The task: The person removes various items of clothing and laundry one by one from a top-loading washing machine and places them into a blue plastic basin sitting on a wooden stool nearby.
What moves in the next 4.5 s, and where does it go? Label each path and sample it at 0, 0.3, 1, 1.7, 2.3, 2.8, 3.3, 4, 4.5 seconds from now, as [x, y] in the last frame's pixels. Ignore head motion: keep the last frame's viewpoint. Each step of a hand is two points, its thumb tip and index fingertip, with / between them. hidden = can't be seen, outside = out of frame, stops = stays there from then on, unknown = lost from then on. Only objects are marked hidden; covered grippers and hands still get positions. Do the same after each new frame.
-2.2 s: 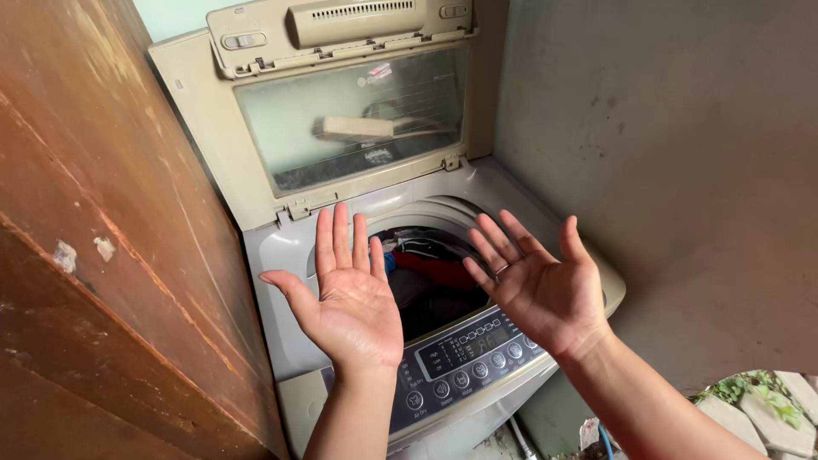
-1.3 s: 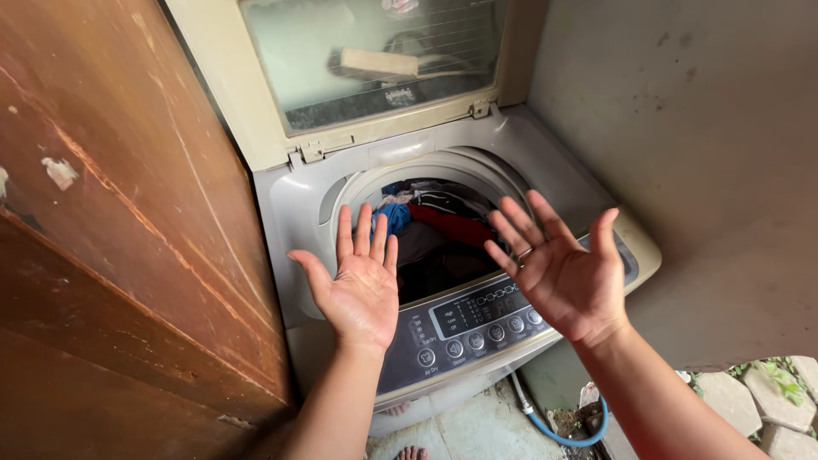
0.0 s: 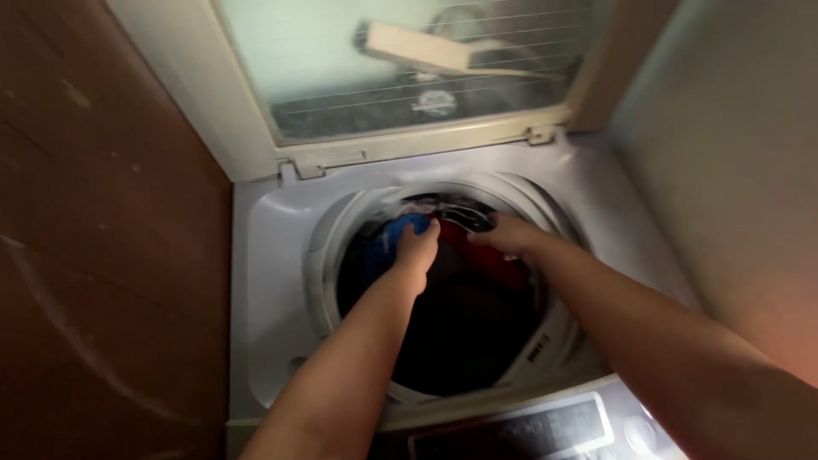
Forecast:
bundle of red and black striped clothes: [467, 236] [452, 228] [479, 147] outside hidden hidden hidden outside outside
blue shirt: [394, 238] [390, 226] [360, 320] outside hidden outside outside outside outside
left hand: [436, 222]/[414, 227] [422, 231]/[399, 232] [511, 240]/[404, 153] outside/[601, 387] unknown
right hand: [470, 240]/[480, 228] [470, 260]/[476, 215] [579, 105]/[565, 89] unknown

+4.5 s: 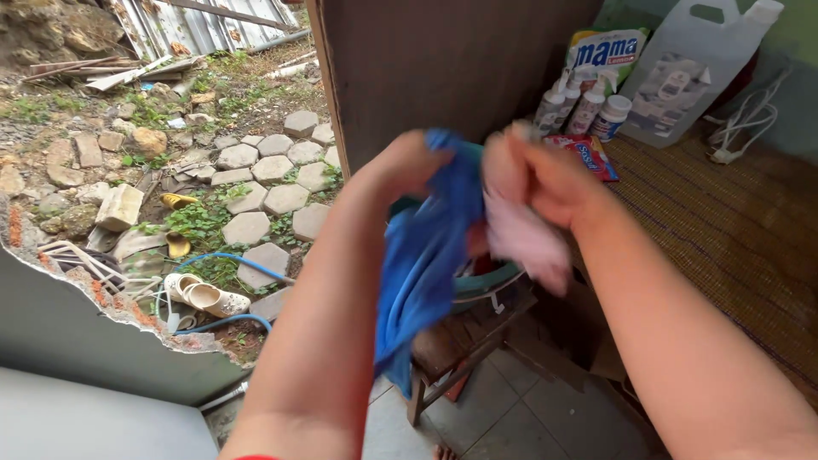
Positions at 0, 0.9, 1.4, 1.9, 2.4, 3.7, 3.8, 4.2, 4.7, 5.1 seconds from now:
blue shirt: [422, 256] [441, 220] [469, 229] hidden hidden hidden hidden hidden hidden hidden
bundle of mauve, maroon and green clothes: hidden hidden hidden outside outside hidden hidden hidden hidden [216, 107]
left hand: [439, 170]/[443, 169] [412, 148]/[369, 136] [415, 252]/[396, 239] [39, 376]/[45, 358] outside unknown
right hand: [508, 147]/[501, 167] [475, 161]/[463, 140] [492, 280]/[482, 246] [161, 372]/[157, 352] outside unknown

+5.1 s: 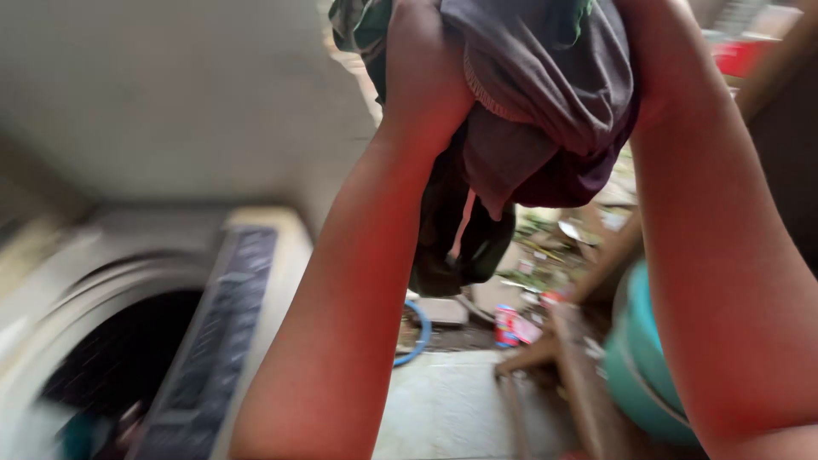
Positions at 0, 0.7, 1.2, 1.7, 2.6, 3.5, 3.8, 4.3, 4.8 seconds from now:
bundle of mauve, maroon and green clothes: [524, 109] [745, 299] [742, 267] [772, 251] [810, 211] outside outside [797, 226] outside
left hand: [483, 15]/outside outside [688, 266]/[682, 231] [803, 120]/[800, 119] [682, 252]/[708, 231] [797, 263]/[737, 200] [749, 178]/[751, 169] [816, 147]/[801, 155] outside
right hand: [546, 16]/[512, 24] [762, 300]/[792, 271] [794, 214]/[790, 213] outside outside outside outside outside [787, 308]/[773, 291]

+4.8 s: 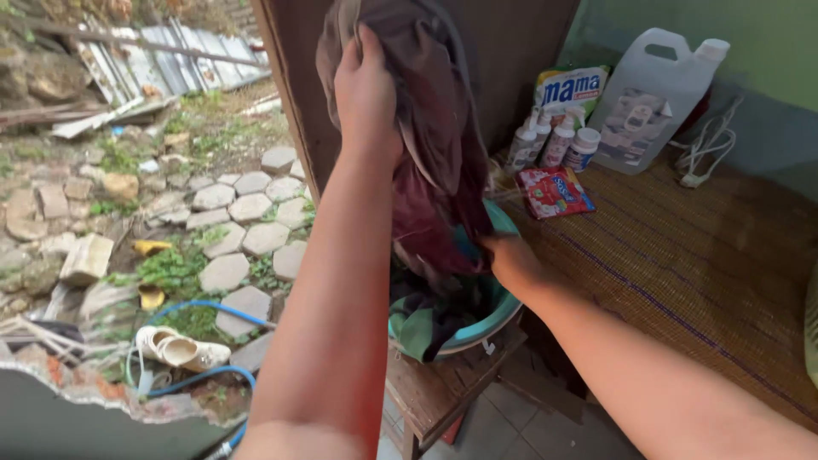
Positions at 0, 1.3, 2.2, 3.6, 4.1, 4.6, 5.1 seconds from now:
bundle of mauve, maroon and green clothes: [428, 160] [462, 183] [395, 131] stops
left hand: [367, 34]/[385, 34] [430, 265]/[422, 239] [157, 330]/[160, 324] outside outside unknown
right hand: [488, 246]/[475, 237] [495, 56]/[483, 48] [199, 346]/[210, 346] outside outside unknown

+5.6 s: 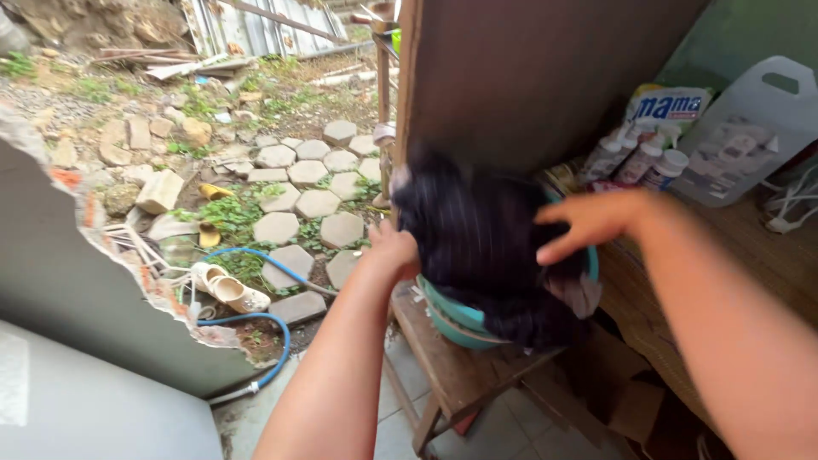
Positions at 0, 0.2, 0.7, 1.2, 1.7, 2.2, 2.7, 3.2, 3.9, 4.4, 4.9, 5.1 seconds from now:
dark navy pinstriped clothes: [492, 256] [506, 246] [502, 245] [506, 293] stops
left hand: [407, 248]/[407, 226] [471, 240]/[461, 192] [486, 269]/[473, 235] [240, 311]/[235, 299] outside outside outside outside outside outside unknown
right hand: [538, 251]/[531, 204] [514, 259]/[510, 201] [507, 296]/[489, 245] [268, 341]/[255, 305] outside outside outside outside outside outside outside outside

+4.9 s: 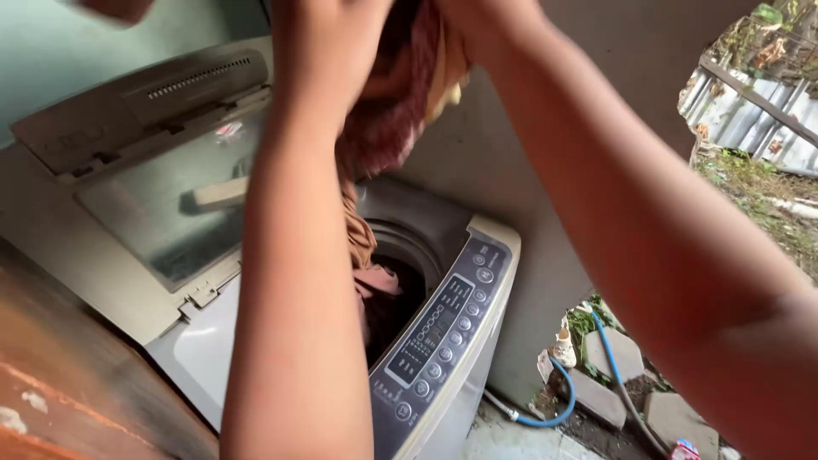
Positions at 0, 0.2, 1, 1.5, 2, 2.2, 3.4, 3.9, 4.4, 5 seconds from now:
bundle of brown, yellow and pink clothes: [390, 89] [425, 96] outside outside outside outside hidden hidden hidden hidden
dusty pink and dark clothes: hidden hidden hidden hidden hidden hidden [355, 279] [350, 303] [338, 267] [318, 150]
left hand: [362, 13]/outside [429, 157]/[346, 97] outside outside outside outside [338, 253]/[329, 267] [362, 325]/[336, 320] [343, 300]/[334, 304] [364, 231]/[306, 207]
right hand: outside [466, 29]/[474, 9] outside outside outside outside [349, 250]/[352, 231] [347, 301]/[355, 309] [329, 246]/[331, 254] [310, 69]/[309, 82]

